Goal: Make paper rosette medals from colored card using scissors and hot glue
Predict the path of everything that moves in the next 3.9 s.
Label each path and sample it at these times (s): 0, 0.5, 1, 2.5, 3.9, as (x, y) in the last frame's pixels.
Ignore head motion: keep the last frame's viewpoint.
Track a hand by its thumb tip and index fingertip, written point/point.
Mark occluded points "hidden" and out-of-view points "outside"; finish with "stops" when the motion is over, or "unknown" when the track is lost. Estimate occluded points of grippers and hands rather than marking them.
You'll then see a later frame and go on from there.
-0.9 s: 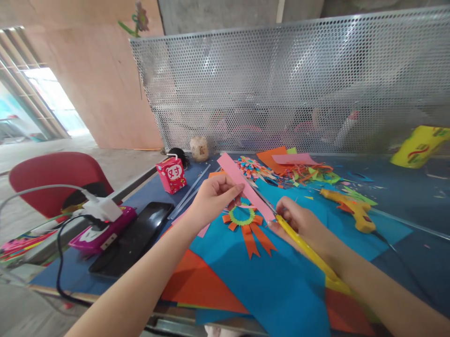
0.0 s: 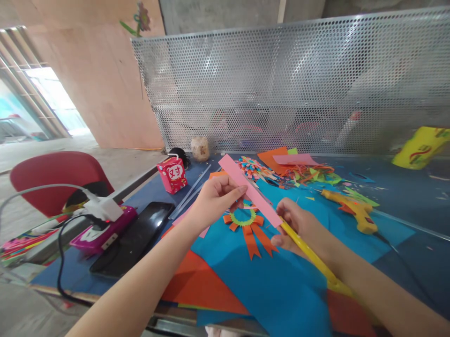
scissors with yellow and red handles: (285, 226) (284, 224) (286, 225) (282, 222) (291, 206)
pink card strip: (250, 190) (250, 192) (253, 194) (257, 201) (251, 220)
left hand: (249, 187)/(243, 195) (249, 188)/(246, 196) (252, 191)/(250, 199) (262, 206)/(251, 213) (252, 215)/(244, 220)
right hand: (267, 238)/(281, 223) (267, 237)/(283, 223) (267, 237)/(284, 224) (264, 237)/(282, 223) (273, 213)/(292, 208)

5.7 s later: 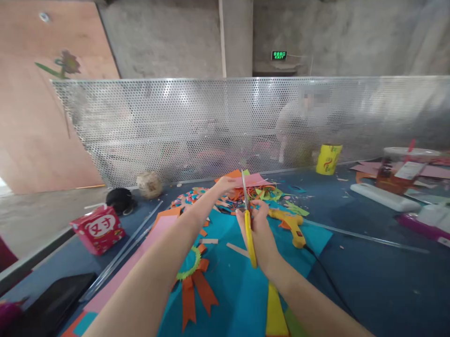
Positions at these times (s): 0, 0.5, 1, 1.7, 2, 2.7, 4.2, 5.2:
scissors with yellow and red handles: (247, 215) (229, 234) (229, 242) (225, 247) (218, 257) (215, 258) (223, 249) (233, 263)
pink card strip: hidden (150, 277) (139, 277) (123, 281) (152, 230) (166, 235) (162, 239) (144, 246)
left hand: (241, 176)/(240, 180) (169, 288)/(164, 251) (143, 299)/(146, 259) (141, 262)/(139, 251) (153, 233)/(150, 216) (163, 243)/(141, 205) (168, 245)/(152, 212) (149, 233)/(151, 235)
right hand: (239, 213)/(248, 204) (225, 234)/(233, 220) (225, 239)/(230, 222) (220, 245)/(224, 222) (213, 259)/(219, 226) (210, 265)/(215, 231) (222, 247)/(228, 220) (204, 249)/(210, 248)

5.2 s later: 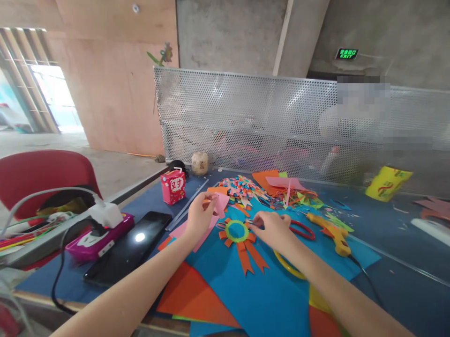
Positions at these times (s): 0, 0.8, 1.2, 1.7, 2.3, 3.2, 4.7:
pink card strip: (213, 205) (209, 204) (217, 204) (221, 204) (213, 205) (222, 204) (235, 205)
orange, green and blue paper rosette: (237, 231) (231, 233) (248, 211) (247, 217) (245, 219) (241, 227) (237, 239)
left hand: (218, 197)/(216, 199) (209, 196)/(205, 196) (221, 199)/(220, 204) (234, 210)/(228, 216) (218, 200)/(215, 193) (223, 204)/(215, 193) (244, 209)/(233, 197)
right hand: (251, 223)/(255, 225) (241, 222)/(244, 218) (262, 203)/(270, 201) (260, 211)/(269, 204) (255, 223)/(257, 213) (252, 228)/(251, 221) (244, 225)/(246, 226)

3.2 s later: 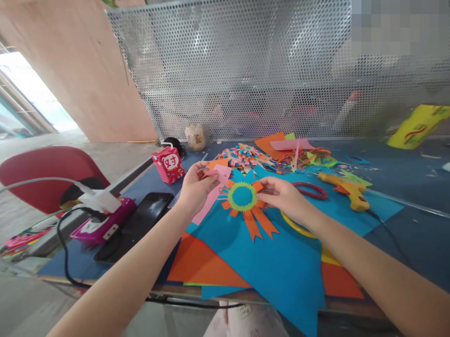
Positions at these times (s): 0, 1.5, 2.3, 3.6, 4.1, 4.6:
pink card strip: (219, 175) (233, 174) (233, 172) (239, 168) (239, 176) (245, 176)
orange, green and blue paper rosette: (243, 197) (239, 209) (235, 211) (241, 208) (241, 207) (245, 204)
left hand: (219, 175)/(209, 164) (243, 176)/(230, 166) (237, 170)/(224, 161) (233, 180)/(230, 147) (232, 183)/(241, 179) (235, 191)/(241, 198)
right hand: (255, 195)/(254, 189) (245, 194)/(248, 195) (243, 201)/(243, 199) (248, 197)/(250, 197) (249, 195)/(249, 195) (253, 192)/(255, 192)

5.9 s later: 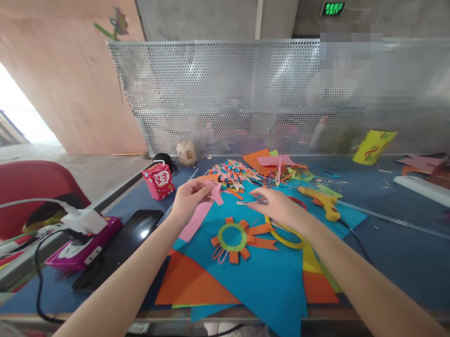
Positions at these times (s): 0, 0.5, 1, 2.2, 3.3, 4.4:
yellow hot glue gun: (322, 199) (320, 198) (327, 193) (260, 188) (255, 190) (255, 187)
left hand: (214, 185)/(213, 184) (218, 194)/(213, 189) (219, 194)/(217, 194) (226, 199)/(221, 201) stops
right hand: (247, 204)/(249, 195) (306, 192)/(323, 200) (315, 189)/(328, 199) (266, 200)/(274, 191) (264, 202)/(270, 194) (267, 199)/(271, 195)

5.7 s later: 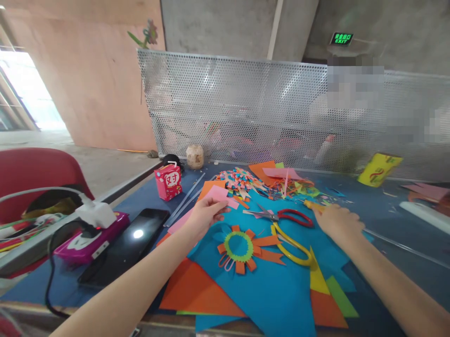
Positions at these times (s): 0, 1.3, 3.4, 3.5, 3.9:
pink card strip: (224, 198) (221, 195) (240, 246) (235, 228) (232, 192)
orange, green and blue paper rosette: (238, 246) (235, 244) (252, 218) (252, 223) (246, 224)
left hand: (231, 201)/(224, 203) (228, 198)/(222, 200) (242, 241)/(254, 222) (240, 227)/(242, 198) (229, 195)/(228, 188)

